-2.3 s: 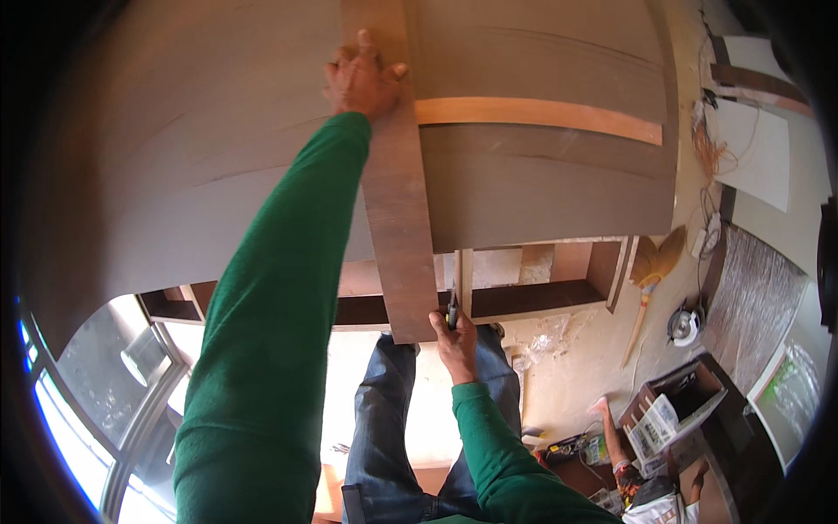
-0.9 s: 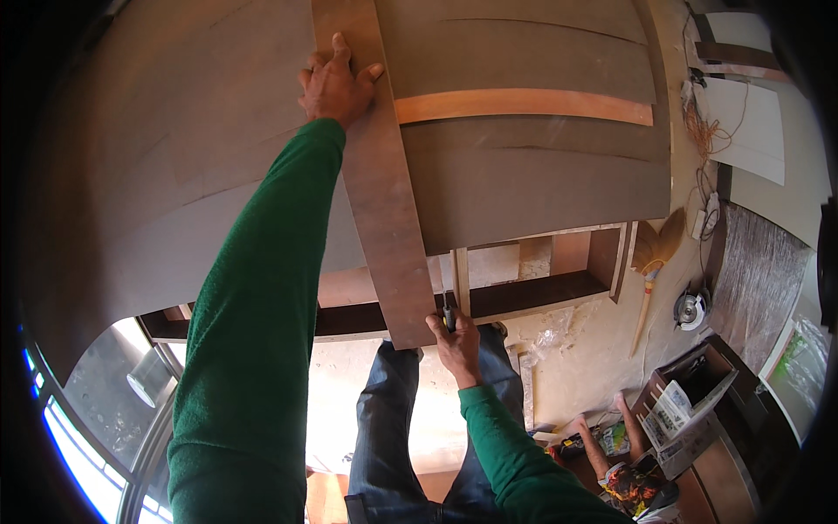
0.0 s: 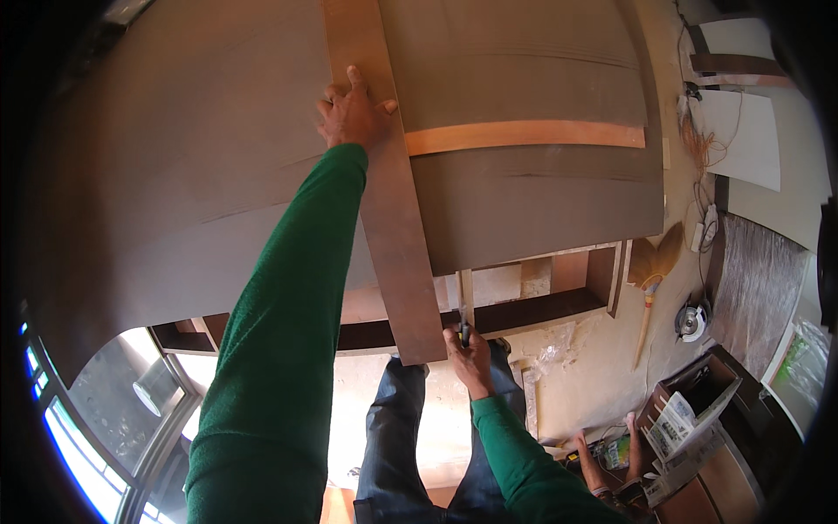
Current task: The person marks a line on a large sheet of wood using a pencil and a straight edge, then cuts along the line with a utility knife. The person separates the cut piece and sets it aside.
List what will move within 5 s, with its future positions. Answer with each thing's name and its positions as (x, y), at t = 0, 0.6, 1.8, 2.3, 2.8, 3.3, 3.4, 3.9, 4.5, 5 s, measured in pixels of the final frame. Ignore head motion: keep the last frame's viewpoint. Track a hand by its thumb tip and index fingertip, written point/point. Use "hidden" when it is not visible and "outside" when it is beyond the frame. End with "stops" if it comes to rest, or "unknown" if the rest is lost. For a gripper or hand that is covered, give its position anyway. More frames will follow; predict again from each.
black utility knife: (465, 330) (428, 111) (402, 127) (424, 108) (401, 91) (401, 97) (399, 120) (640, 164) (719, 90) hidden
gray-brown laminate strip: (526, 88) (526, 88) (526, 88) (526, 88) (526, 88) (526, 88) (526, 88) (526, 88) (574, 70) (635, 52)
left hand: (392, 105)/(356, 71) (389, 111)/(359, 74) (389, 110)/(353, 77) (389, 117)/(358, 79) (389, 111)/(357, 78) (386, 111)/(354, 76) (382, 112)/(347, 78) (375, 115)/(344, 80) (382, 114)/(347, 79) (384, 115)/(356, 78)
right hand: (451, 330)/(455, 333) (423, 123)/(433, 142) (395, 146)/(405, 156) (412, 126)/(423, 140) (388, 103)/(398, 116) (390, 131)/(391, 139) (392, 155)/(396, 164) (608, 149)/(613, 162) (691, 81)/(697, 89) (776, 81)/(778, 87)

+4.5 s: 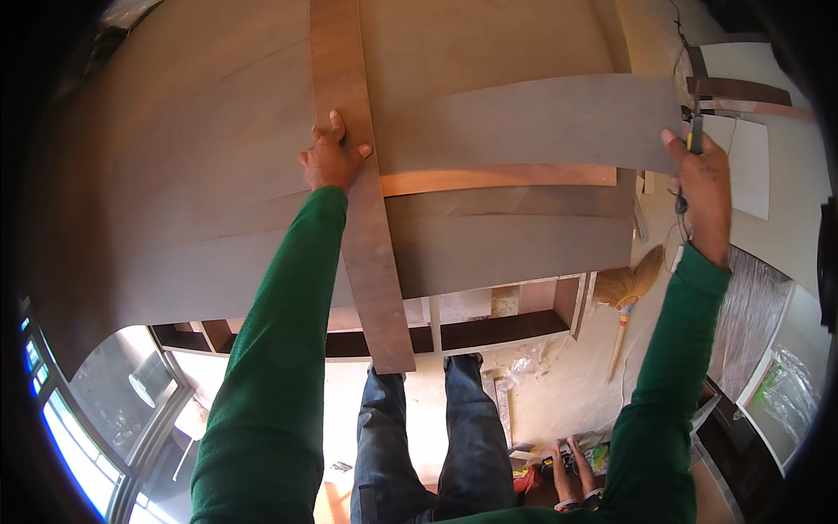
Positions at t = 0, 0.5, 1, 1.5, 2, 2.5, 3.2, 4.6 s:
long brown wooden straight edge: (355, 177) (358, 177) (361, 173) (344, 146) (331, 136) (316, 226) (355, 209) (325, 179)
black utility knife: (695, 139) (799, 158) (702, 248) (568, 380) (555, 403) (540, 405) (579, 414) (633, 460)
gray-brown laminate strip: (537, 124) (592, 118) (580, 190) (531, 272) (522, 305) (521, 313) (546, 319) (645, 368)
left hand: (365, 149)/(334, 113) (367, 149)/(343, 111) (369, 144)/(342, 110) (371, 332)/(371, 328) (393, 279)/(327, 270) (363, 355)/(343, 340) (446, 294)/(396, 300) (471, 413)/(469, 411)
right hand: (664, 130)/(672, 135) (758, 141)/(762, 142) (685, 245)/(687, 246) (562, 370)/(564, 372) (544, 398)/(548, 395) (530, 397)/(534, 394) (573, 407)/(576, 403) (635, 453)/(635, 450)

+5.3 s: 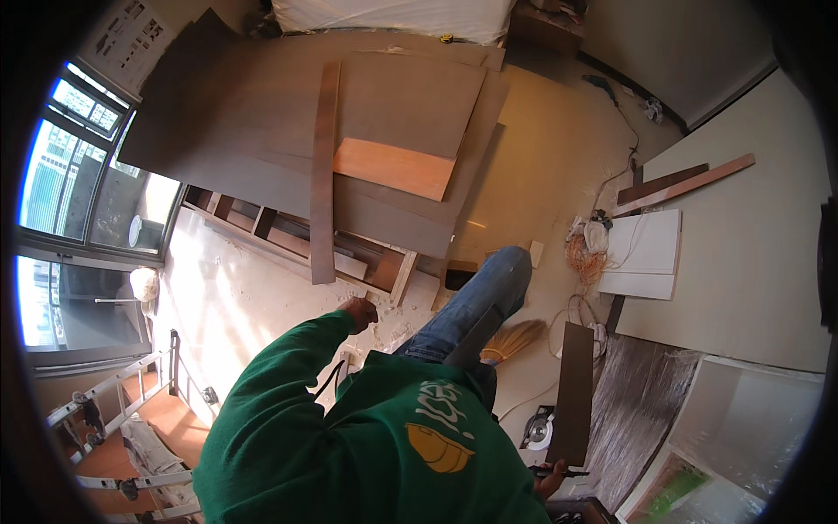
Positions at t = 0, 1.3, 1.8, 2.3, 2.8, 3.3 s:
black utility knife: (560, 472) (519, 110) (643, 91) (608, 51) (573, 18) (513, 20)
gray-brown laminate strip: (574, 393) (404, 102) stops
left hand: (367, 319)/(377, 320) (489, 219)/(480, 243) (527, 126)/(522, 140) (484, 128)/(480, 139) (502, 117)/(498, 130) (540, 65)/(536, 82)
right hand: (564, 463)/(562, 464) (516, 113)/(512, 117) (641, 99)/(641, 98) (613, 58)/(607, 56) (583, 25)/(571, 22) (513, 20)/(518, 25)

